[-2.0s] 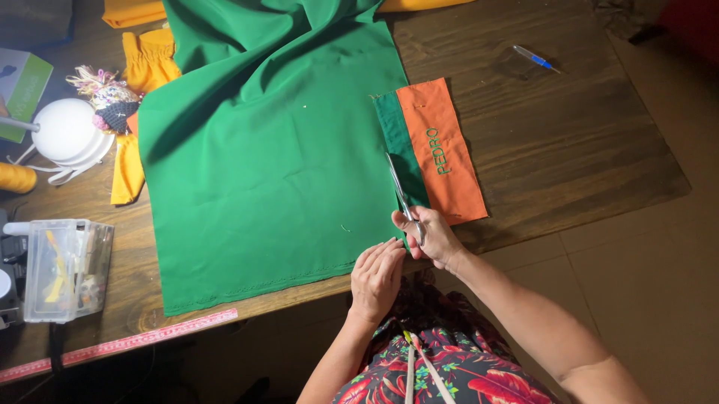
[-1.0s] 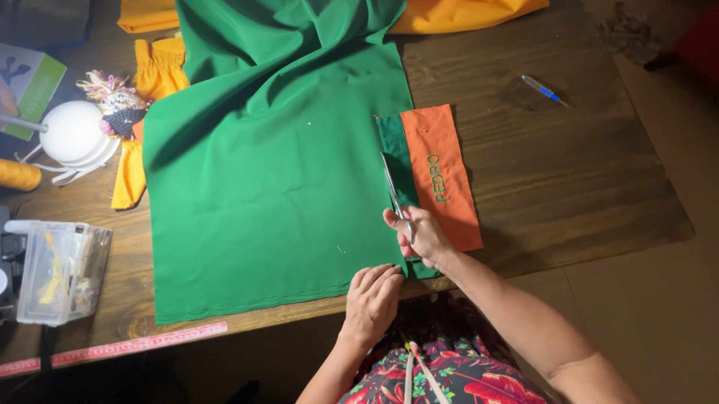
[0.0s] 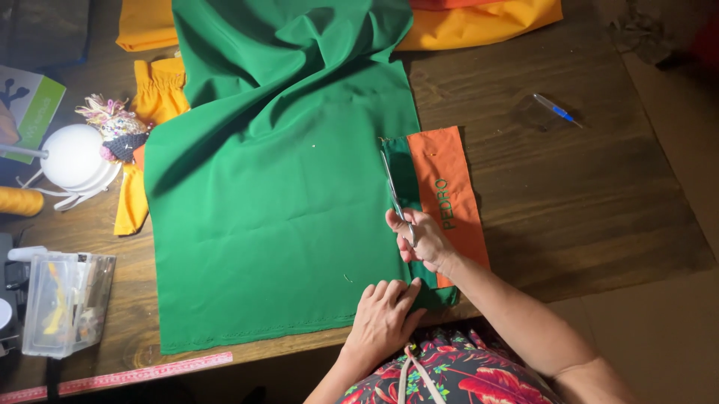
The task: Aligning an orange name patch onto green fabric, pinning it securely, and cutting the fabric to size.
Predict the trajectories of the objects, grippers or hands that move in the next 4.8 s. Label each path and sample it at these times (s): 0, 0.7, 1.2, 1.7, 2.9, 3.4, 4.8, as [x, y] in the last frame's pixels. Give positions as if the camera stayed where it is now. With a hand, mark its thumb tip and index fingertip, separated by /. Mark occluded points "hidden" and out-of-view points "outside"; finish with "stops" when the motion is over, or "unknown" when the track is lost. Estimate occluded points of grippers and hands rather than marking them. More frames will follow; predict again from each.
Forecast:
metal scissors: [398, 204] [395, 196] [392, 187] [390, 175] [531, 174] stops
large green fabric: [281, 185] [280, 182] [280, 183] [282, 184] [267, 189] stops
small sewing pin: hidden hidden hidden hidden [454, 285] [454, 285] [438, 281]
left hand: [424, 309]/[419, 281] [423, 308]/[418, 283] [423, 309]/[419, 284] [424, 310]/[419, 284] [427, 316]/[418, 265] [441, 316]/[435, 269] [430, 303]/[412, 261]
right hand: [387, 214]/[389, 222] [383, 208]/[389, 216] [377, 193]/[383, 202] [372, 179]/[390, 193] [447, 173]/[446, 168] [437, 159]/[443, 157] [440, 272]/[435, 276]

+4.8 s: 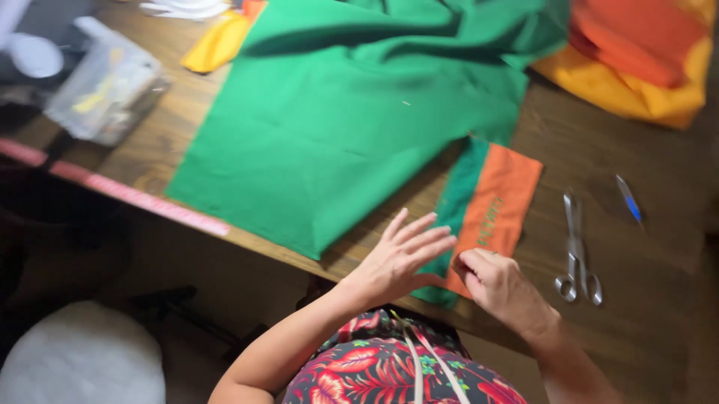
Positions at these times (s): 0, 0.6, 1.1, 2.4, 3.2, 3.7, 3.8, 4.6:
large green fabric: [359, 112] [359, 112] [359, 112] [375, 118] [383, 133] [372, 142] [368, 138] [390, 150]
orange and green PEDRO name patch: [486, 219] [486, 219] [486, 219] [516, 277] [589, 289] [641, 286] [635, 292] [635, 292]
left hand: [446, 285]/[457, 241] [250, 144]/[253, 144] [255, 150]/[252, 112] [299, 226]/[306, 184] [283, 241]/[282, 241] [285, 280]/[288, 224] [283, 268]/[276, 213] [298, 269]/[308, 266]
right hand: [465, 268]/[459, 268] [245, 135]/[243, 134] outside [526, 273]/[547, 262] [569, 305]/[583, 283] [560, 387]/[593, 313] [570, 358]/[605, 317] [549, 403]/[523, 393]

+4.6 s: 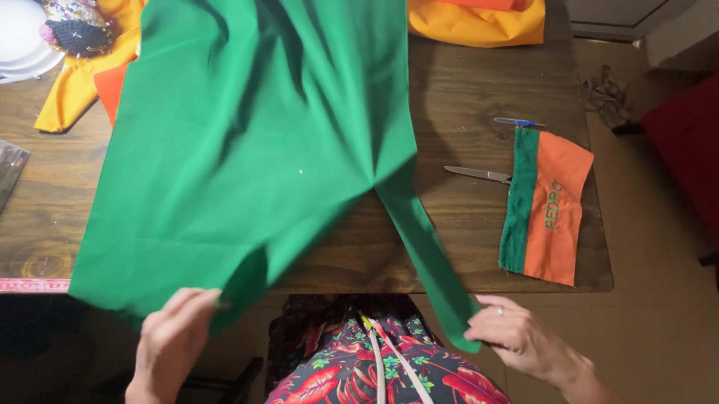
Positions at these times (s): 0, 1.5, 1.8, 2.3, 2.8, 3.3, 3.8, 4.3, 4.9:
large green fabric: [253, 157] [268, 98] [268, 117] [278, 114] [305, 112] [292, 94] [263, 111] stops
plain orange fabric rectangle: [110, 90] [110, 90] [110, 90] [110, 90] [110, 90] [141, 93] [9, 68] [383, 218] [438, 150]
left hand: [207, 305]/[217, 298] [123, 188]/[111, 190] [128, 220]/[108, 219] [139, 121]/[123, 121] [196, 98]/[178, 89] [139, 108]/[120, 110] outside [357, 194]/[338, 191] [392, 212]/[402, 197]
right hand: [494, 337]/[467, 337] [426, 195]/[442, 211] [416, 238]/[436, 236] [399, 100]/[409, 105] [415, 103]/[428, 100] [242, 217]/[251, 161] [218, 201]/[234, 144] [456, 257]/[441, 223] [448, 113]/[459, 99]

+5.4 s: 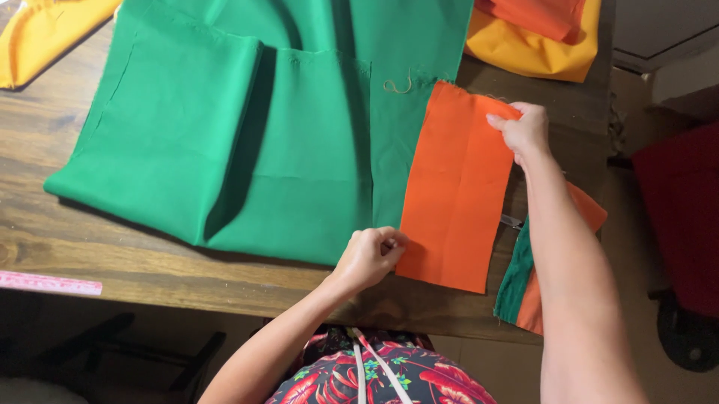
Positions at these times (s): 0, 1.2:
left hand: [400, 250]/[405, 241] [390, 289]/[395, 267]
right hand: [485, 119]/[499, 109] [406, 278]/[401, 258]

